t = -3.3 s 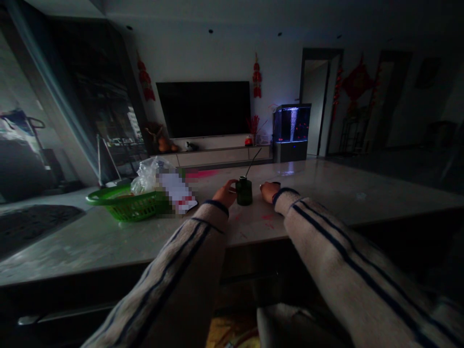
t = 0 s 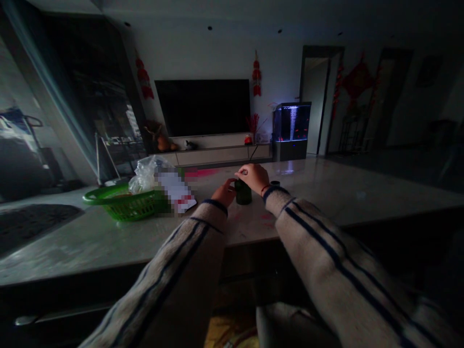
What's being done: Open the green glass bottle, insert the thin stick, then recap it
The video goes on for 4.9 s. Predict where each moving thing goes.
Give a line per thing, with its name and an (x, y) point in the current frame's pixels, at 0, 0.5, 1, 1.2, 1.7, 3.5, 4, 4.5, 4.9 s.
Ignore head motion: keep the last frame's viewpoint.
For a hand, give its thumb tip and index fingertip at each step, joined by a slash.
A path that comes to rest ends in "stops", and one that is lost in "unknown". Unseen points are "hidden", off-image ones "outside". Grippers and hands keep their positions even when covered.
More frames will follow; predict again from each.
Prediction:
green glass bottle: (244, 193) (243, 193) (243, 192) (244, 192) (243, 192) (242, 189) (241, 186) (243, 181) (243, 180)
left hand: (234, 193)/(237, 181) (234, 193)/(237, 181) (234, 193)/(238, 181) (234, 193)/(238, 181) (231, 194)/(236, 181) (233, 204)/(235, 203) (234, 208)/(236, 207) (236, 210)/(237, 210) (236, 214)/(237, 209)
right hand: (235, 175)/(239, 176) (238, 174)/(241, 176) (241, 168)/(243, 173) (249, 162)/(249, 171) (241, 195)/(243, 182) (240, 203)/(239, 194) (240, 198)/(241, 190) (242, 193)/(243, 186) (240, 192)/(244, 186)

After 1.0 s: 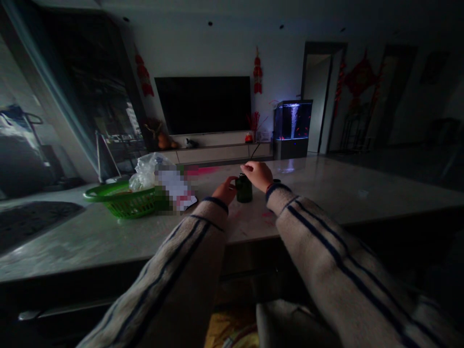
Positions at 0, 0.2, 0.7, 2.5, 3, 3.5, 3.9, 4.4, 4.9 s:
green glass bottle: (244, 190) (244, 190) (243, 190) (242, 187) (242, 184) (243, 179) stops
left hand: (235, 191)/(238, 179) (235, 191)/(238, 179) (231, 192)/(237, 179) (234, 202)/(235, 201) (235, 206)/(236, 205) (237, 208)/(237, 208) (236, 212)/(237, 207) (237, 212)/(237, 207) unknown
right hand: (242, 166)/(244, 171) (249, 160)/(249, 169) (241, 193)/(244, 180) (241, 201)/(240, 192) (241, 196)/(241, 188) (243, 192)/(244, 184) (241, 191)/(245, 184) (244, 188)/(248, 181) (243, 187)/(250, 180)

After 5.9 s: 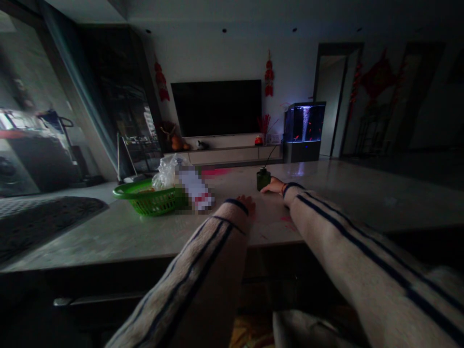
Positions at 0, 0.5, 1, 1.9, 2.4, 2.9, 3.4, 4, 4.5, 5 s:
long thin dark reed stick: (270, 156) (263, 154) (260, 155) (254, 156) stops
left hand: (254, 210)/(253, 208) (254, 214)/(253, 207) (253, 212)/(252, 209) (254, 214)/(252, 209) (253, 211)/(252, 209) (254, 210)/(252, 208) (248, 191)/(246, 192) (241, 182)/(243, 187) (240, 182)/(242, 186) (242, 199)/(247, 174)

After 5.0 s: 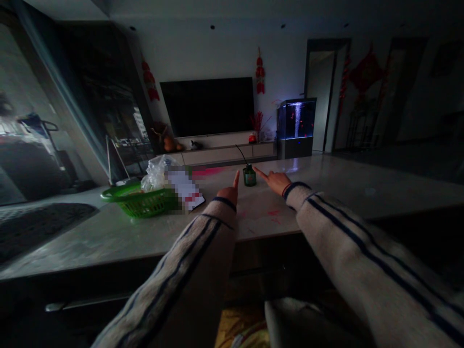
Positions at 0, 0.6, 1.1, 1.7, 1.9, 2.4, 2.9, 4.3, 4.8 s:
left hand: (233, 197)/(237, 173) (240, 200)/(237, 197) (241, 201)/(238, 200) (241, 197)/(238, 201) (242, 198)/(238, 200) (242, 200)/(238, 199) stops
right hand: (271, 179)/(256, 166) (251, 167)/(248, 166) (246, 165)/(248, 165) (247, 163)/(248, 165) (248, 159)/(249, 162) unknown

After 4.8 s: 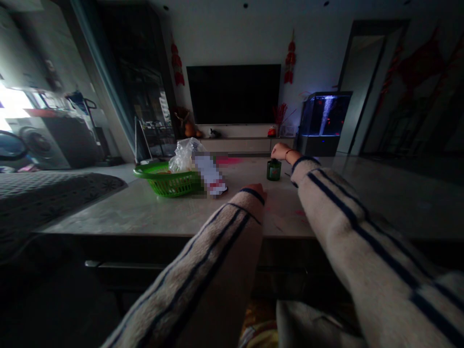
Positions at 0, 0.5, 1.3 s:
short white stick: (274, 159) (275, 151) (295, 184)
right hand: (272, 158)/(272, 157) (276, 144)/(274, 142) (291, 175)/(289, 174)

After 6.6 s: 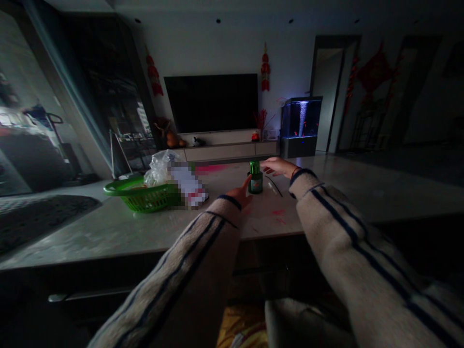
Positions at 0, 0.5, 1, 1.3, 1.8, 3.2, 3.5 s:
green glass bottle: (255, 183) (251, 178) (248, 175) stops
long thin dark reed stick: (274, 186) (274, 186) (274, 186) (274, 186) (268, 180) stops
short white stick: (273, 188) (273, 188) (273, 188) (273, 188) (270, 185) (265, 180) (265, 180)
left hand: (252, 197)/(248, 176) (246, 192)/(238, 176) (246, 192)/(239, 178) (246, 194)/(240, 181) (248, 195)/(245, 189) (250, 180)/(246, 186) (252, 165)/(248, 180)

